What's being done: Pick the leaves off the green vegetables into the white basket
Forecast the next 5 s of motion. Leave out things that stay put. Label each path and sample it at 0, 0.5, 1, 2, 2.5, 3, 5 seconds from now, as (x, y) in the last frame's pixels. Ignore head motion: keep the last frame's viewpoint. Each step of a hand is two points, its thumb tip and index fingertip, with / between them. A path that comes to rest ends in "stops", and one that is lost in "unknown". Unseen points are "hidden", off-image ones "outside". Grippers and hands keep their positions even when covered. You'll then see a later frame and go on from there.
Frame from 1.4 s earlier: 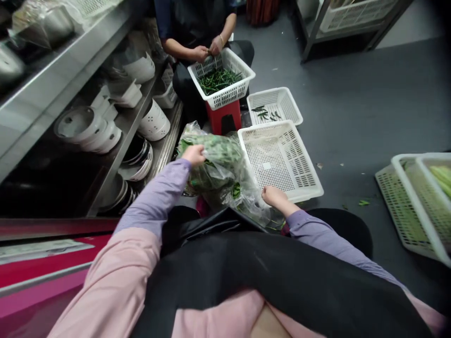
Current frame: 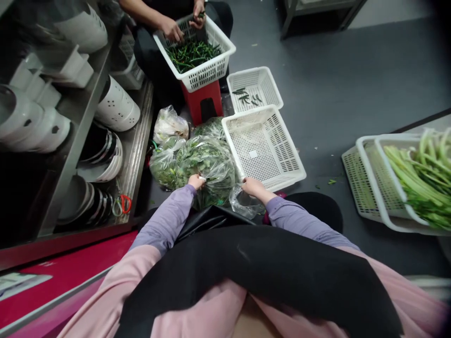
large clear bag of leafy greens: hidden (214, 154) (213, 148) (195, 159) (196, 158) (197, 156) (199, 158)
right hand: (242, 186)/(243, 183) (267, 186)/(268, 184) (258, 185)/(259, 180) (198, 165)/(200, 164) (200, 160)/(204, 161) (200, 162)/(201, 161) (238, 189)/(235, 189)

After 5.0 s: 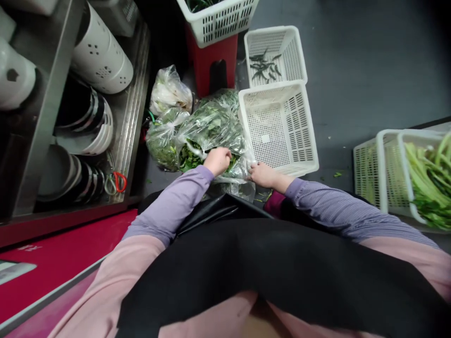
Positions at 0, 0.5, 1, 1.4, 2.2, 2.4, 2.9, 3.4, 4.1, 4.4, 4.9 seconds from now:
large clear bag of leafy greens: (213, 139) (213, 137) (215, 133) (218, 167) (206, 116) stops
tied bunch of leafy greens: hidden (221, 161) (231, 156) (252, 144) (243, 163) (239, 157) (239, 155) (236, 150) (235, 154) (238, 156) (234, 157)
left hand: (223, 157)/(227, 152) (241, 171)/(235, 168) unknown
right hand: (251, 178)/(246, 178) (259, 180)/(256, 180) (261, 174)/(257, 175) (270, 177)/(258, 169) (249, 149)/(247, 156) (250, 135)/(246, 138) (248, 135)/(250, 140) (283, 95)/(284, 102) (239, 142)/(247, 141) (242, 135)/(249, 138) (238, 143)/(246, 141)

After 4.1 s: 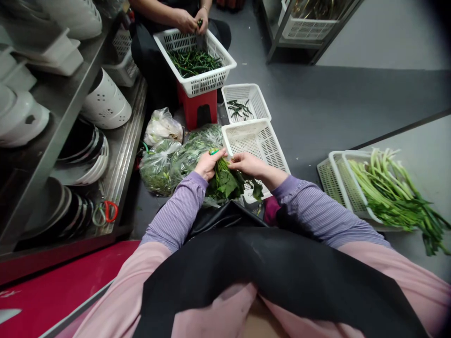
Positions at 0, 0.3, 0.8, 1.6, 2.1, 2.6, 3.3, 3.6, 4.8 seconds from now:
tied bunch of leafy greens: (225, 177) (228, 178) (225, 179) (231, 166) (231, 169) (234, 175) (231, 177) (232, 174) (234, 174)
left hand: (228, 148)/(225, 154) (227, 147)/(225, 156) (228, 149)/(225, 156) (225, 148)/(221, 149) (224, 153)/(220, 152) (228, 156)/(226, 155) (230, 157)/(227, 156) stops
right hand: (228, 167)/(234, 166) (230, 162)/(235, 164) (227, 168)/(233, 166) (264, 134)/(262, 135) (234, 163)/(230, 163) (241, 162)/(239, 164) (243, 160)/(247, 166) (241, 165)/(245, 170) (239, 164)/(242, 168)

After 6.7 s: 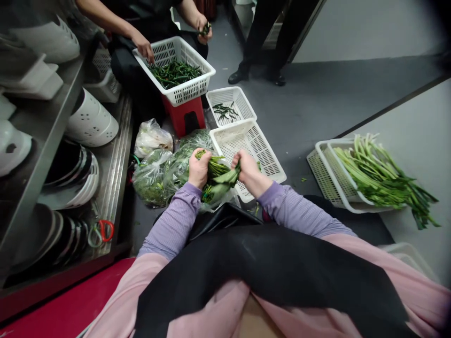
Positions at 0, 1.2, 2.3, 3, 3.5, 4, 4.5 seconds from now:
tied bunch of leafy greens: (218, 175) (228, 190) (222, 185) (221, 185) (224, 189) (223, 186) (220, 183)
left hand: (209, 152)/(205, 155) (215, 165)/(221, 166) (214, 162)/(216, 162) (211, 161)/(211, 161) (212, 161)/(213, 162) (209, 159)/(210, 160) (210, 158)/(211, 160)

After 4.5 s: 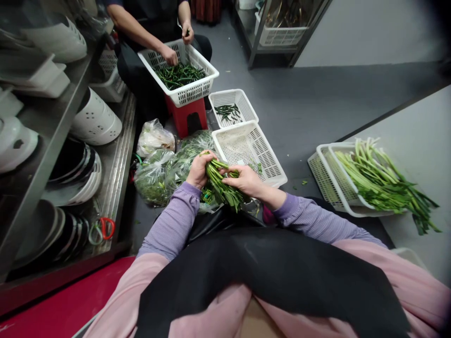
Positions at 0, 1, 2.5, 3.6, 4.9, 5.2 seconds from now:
tied bunch of leafy greens: (223, 182) (219, 177) (220, 186) (223, 186) (212, 186) (213, 187)
left hand: (213, 157)/(215, 159) (200, 151)/(201, 154) (221, 165)/(223, 157) (222, 160)/(221, 160) (210, 153)/(207, 156) (214, 154)/(211, 158)

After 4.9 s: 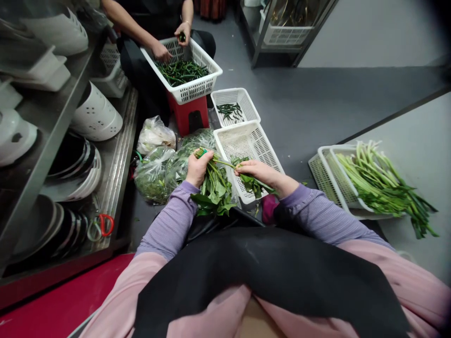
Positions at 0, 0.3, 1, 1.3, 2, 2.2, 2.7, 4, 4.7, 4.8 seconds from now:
tied bunch of leafy greens: (214, 186) (214, 187) (215, 189) (205, 193) (211, 185) (215, 184) (212, 188) stops
left hand: (213, 152)/(209, 156) (216, 153)/(212, 158) (220, 159)/(220, 158) (217, 164)/(217, 164) (214, 155)/(211, 157) (215, 155)/(211, 156) (212, 158)/(208, 159) (207, 152)/(204, 156) (211, 153)/(212, 158) (212, 153)/(214, 159)
right hand: (236, 172)/(235, 177) (236, 173)/(230, 176) (244, 160)/(243, 164) (248, 160)/(247, 161) (272, 149)/(274, 145) (244, 164)/(240, 165) (216, 176)/(217, 177) (231, 158)/(230, 166) (221, 170)/(223, 173) (220, 172)/(220, 173)

